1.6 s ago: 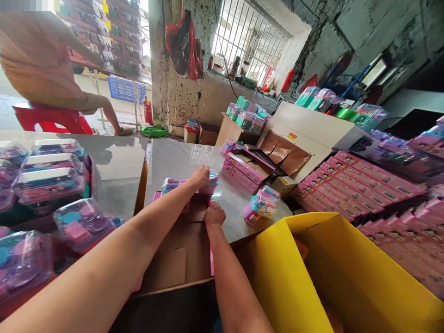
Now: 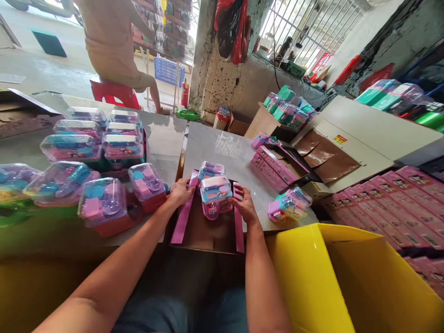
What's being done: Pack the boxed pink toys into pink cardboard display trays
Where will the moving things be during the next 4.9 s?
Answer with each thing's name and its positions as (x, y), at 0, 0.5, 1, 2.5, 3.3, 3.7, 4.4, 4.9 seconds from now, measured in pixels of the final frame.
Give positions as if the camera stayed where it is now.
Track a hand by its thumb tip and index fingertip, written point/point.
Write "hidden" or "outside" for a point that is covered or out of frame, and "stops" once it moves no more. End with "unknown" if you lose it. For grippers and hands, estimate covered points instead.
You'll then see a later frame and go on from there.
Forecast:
purple toy case with clear lid: (211, 172) (211, 172) (211, 172) (205, 183) stops
purple toy case with clear lid: (216, 197) (213, 200) (212, 200) (235, 195) (238, 186) (235, 184) (232, 184) (228, 183)
left hand: (193, 187)/(192, 181) (190, 186)/(190, 183) (192, 181)/(194, 166) (226, 176)/(225, 167) (225, 179)/(224, 170) (221, 178)/(222, 167) stops
right hand: (229, 196)/(235, 185) (226, 178)/(230, 173) (216, 174)/(213, 180) (241, 207)/(247, 188) (229, 194)/(239, 173) (226, 189)/(218, 180) (216, 200)/(211, 203) (218, 206)/(216, 204)

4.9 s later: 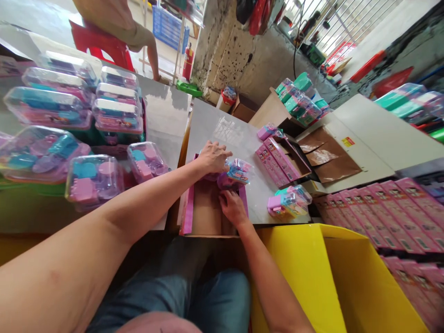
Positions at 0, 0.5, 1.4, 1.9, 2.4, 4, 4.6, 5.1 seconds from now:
purple toy case with clear lid: (212, 170) (211, 169) (214, 162) (216, 161) (216, 161) (216, 161) (206, 161) (206, 163)
purple toy case with clear lid: (234, 174) (237, 168) (247, 178) (238, 180) (239, 178) (239, 174) stops
left hand: (229, 167)/(230, 157) (229, 167)/(228, 157) (235, 187)/(250, 163) (242, 185)/(248, 166) (242, 184)/(247, 165) (244, 177)/(253, 154) (187, 183)/(184, 178) unknown
right hand: (222, 197)/(219, 195) (224, 184)/(221, 185) (239, 195)/(240, 197) (243, 186)/(240, 188) (243, 181)/(241, 179) (249, 179)/(245, 178) (203, 170)/(208, 141) (210, 170)/(209, 147)

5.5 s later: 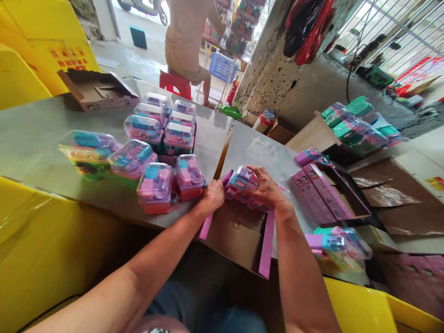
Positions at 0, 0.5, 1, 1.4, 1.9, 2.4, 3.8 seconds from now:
pink cardboard display tray: (239, 228) (239, 229) (245, 233) (245, 232) (251, 228) stops
purple toy case with clear lid: (242, 183) (242, 186) (249, 194) (251, 186) (259, 188) (255, 185) (262, 182)
purple toy case with clear lid: (273, 196) (273, 196) (273, 196) (273, 196) (281, 201) (277, 201) (283, 197)
left hand: (218, 189)/(220, 186) (219, 188)/(220, 187) (234, 185)/(230, 186) (232, 185)/(230, 187) (263, 189)/(266, 174) (267, 191)/(268, 185) (251, 211)/(252, 206)
right hand: (243, 190)/(247, 168) (245, 192)/(247, 170) (253, 203)/(254, 179) (254, 191)/(256, 172) (268, 199)/(283, 181) (269, 193)/(277, 182) (256, 211)/(258, 203)

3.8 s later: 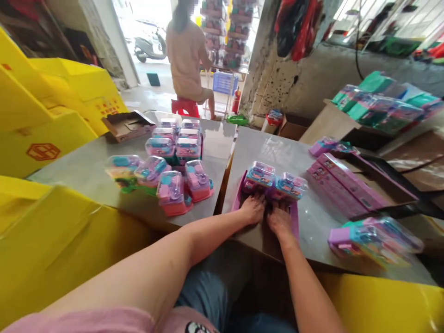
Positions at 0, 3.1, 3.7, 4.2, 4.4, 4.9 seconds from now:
pink cardboard display tray: (265, 220) (265, 220) (265, 220) (265, 220) (265, 220) (252, 221)
coral toy case with clear lid: (198, 180) (256, 194) (260, 192) stops
coral toy case with clear lid: (173, 192) (173, 192) (222, 198) (302, 220) (299, 213) (293, 207)
left hand: (264, 209)/(265, 204) (224, 196)/(223, 180) (221, 186)/(214, 163) (311, 230)/(327, 198) (296, 217)/(314, 191) (290, 211)/(311, 190)
right hand: (270, 208)/(272, 201) (253, 202)/(273, 188) (214, 238)/(244, 211) (303, 228)/(332, 209) (307, 220)/(318, 198) (288, 230)/(290, 225)

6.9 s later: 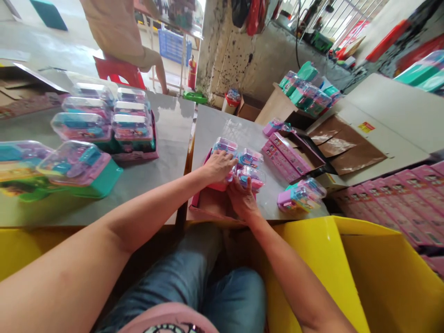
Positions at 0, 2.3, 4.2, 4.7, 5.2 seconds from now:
pink cardboard display tray: (221, 199) (223, 202) (224, 211) stops
teal toy case with clear lid: (82, 170) (227, 196) hidden (225, 212) (225, 212)
teal toy case with clear lid: (22, 170) (22, 170) (24, 175) (159, 192) (252, 204)
left hand: (225, 177)/(235, 162) (201, 194)/(194, 194) (24, 183)/(16, 144) unknown
right hand: (234, 196)/(222, 188) (224, 211)/(239, 184) unknown

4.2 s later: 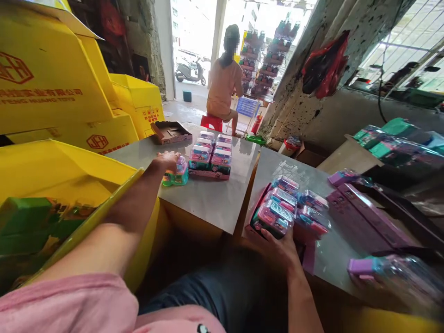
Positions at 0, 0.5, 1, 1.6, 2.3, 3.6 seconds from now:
teal toy case with clear lid: hidden (298, 220) (298, 220) (298, 220) (279, 216) (267, 215)
teal toy case with clear lid: (176, 170) (234, 201) (313, 243) (306, 237) (306, 235) (298, 236)

